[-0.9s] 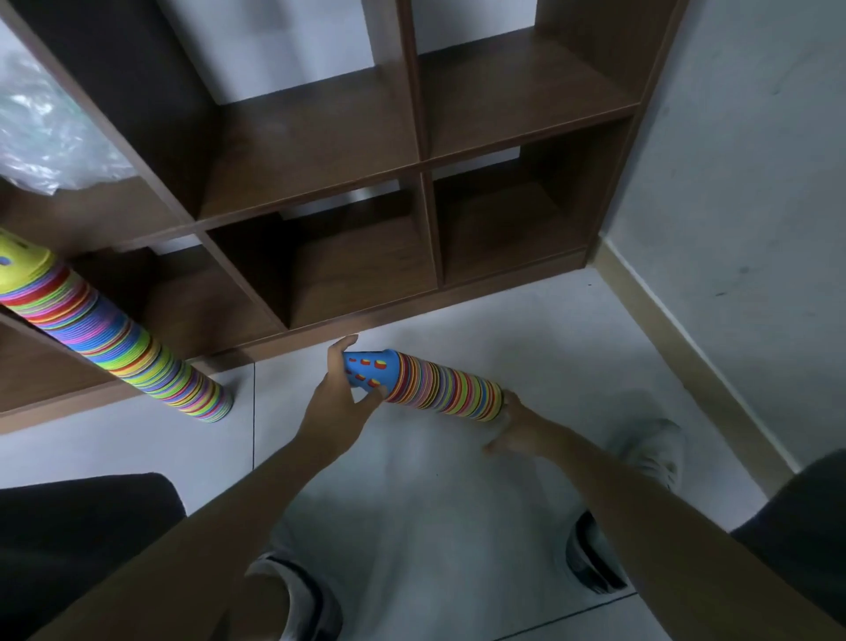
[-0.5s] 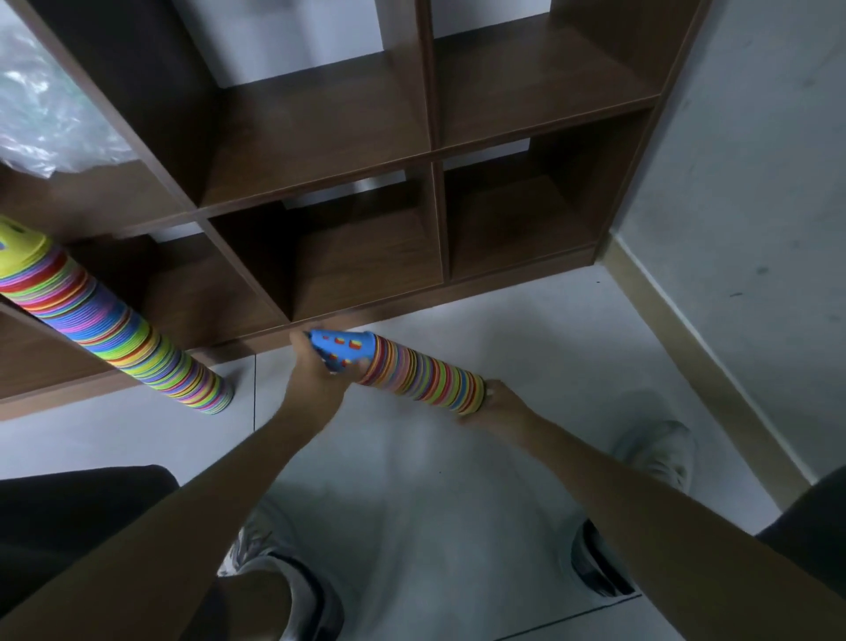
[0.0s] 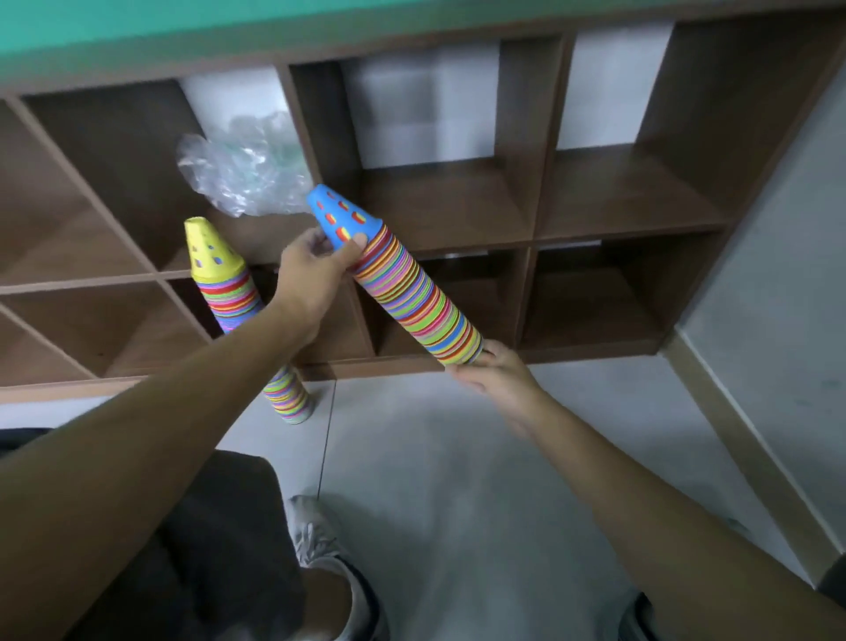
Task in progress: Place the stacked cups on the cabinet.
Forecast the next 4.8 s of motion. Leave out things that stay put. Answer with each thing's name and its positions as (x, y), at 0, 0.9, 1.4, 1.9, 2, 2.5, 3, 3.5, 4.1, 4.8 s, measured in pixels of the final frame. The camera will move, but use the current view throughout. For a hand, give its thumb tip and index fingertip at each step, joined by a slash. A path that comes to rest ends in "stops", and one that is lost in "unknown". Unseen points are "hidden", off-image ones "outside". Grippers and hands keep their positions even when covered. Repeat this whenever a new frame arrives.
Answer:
stack of colorful cups with blue top: (399, 282) (98, 29) (89, 29) (79, 43) (92, 62) (141, 163) (118, 172) (14, 204) outside outside
stack of colorful cups with yellow top: (246, 324) (246, 324) (246, 324) (246, 324) (246, 324) (246, 324) (246, 324) (217, 345) (205, 373) (201, 381)
left hand: (361, 241)/(352, 237) outside outside outside (64, 10)/outside (126, 119)/(71, 66) (110, 138)/(64, 98) outside outside outside
right hand: (444, 372)/(455, 348) (226, 206)/(255, 202) (207, 203)/(216, 200) (178, 200)/(174, 189) (180, 210)/(176, 200) (186, 251)/(199, 257) (227, 302)/(264, 286) (264, 332)/(264, 350) (268, 365)/(280, 385) (270, 377)/(262, 390)

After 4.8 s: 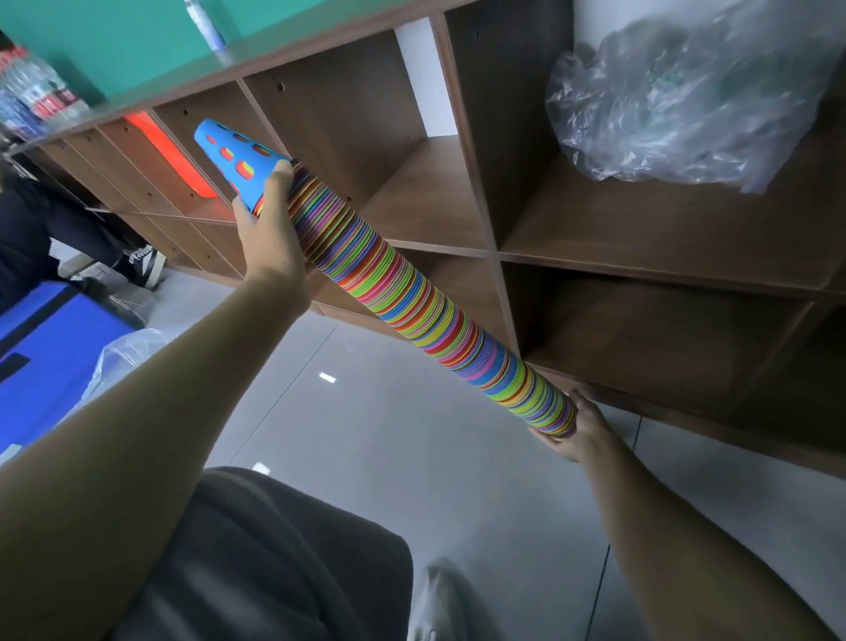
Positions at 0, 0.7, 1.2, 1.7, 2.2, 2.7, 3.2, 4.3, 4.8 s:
stack of colorful cups with blue top: (320, 225) (348, 197) (305, 103) outside outside outside outside outside outside
stack of colorful cups with yellow top: (482, 361) (549, 350) (779, 288) outside outside outside outside outside outside
left hand: (289, 171)/(283, 187) (295, 144)/(304, 166) (192, 29)/(257, 83) outside outside outside outside outside outside
right hand: (568, 393)/(550, 401) (661, 409)/(647, 420) outside unknown

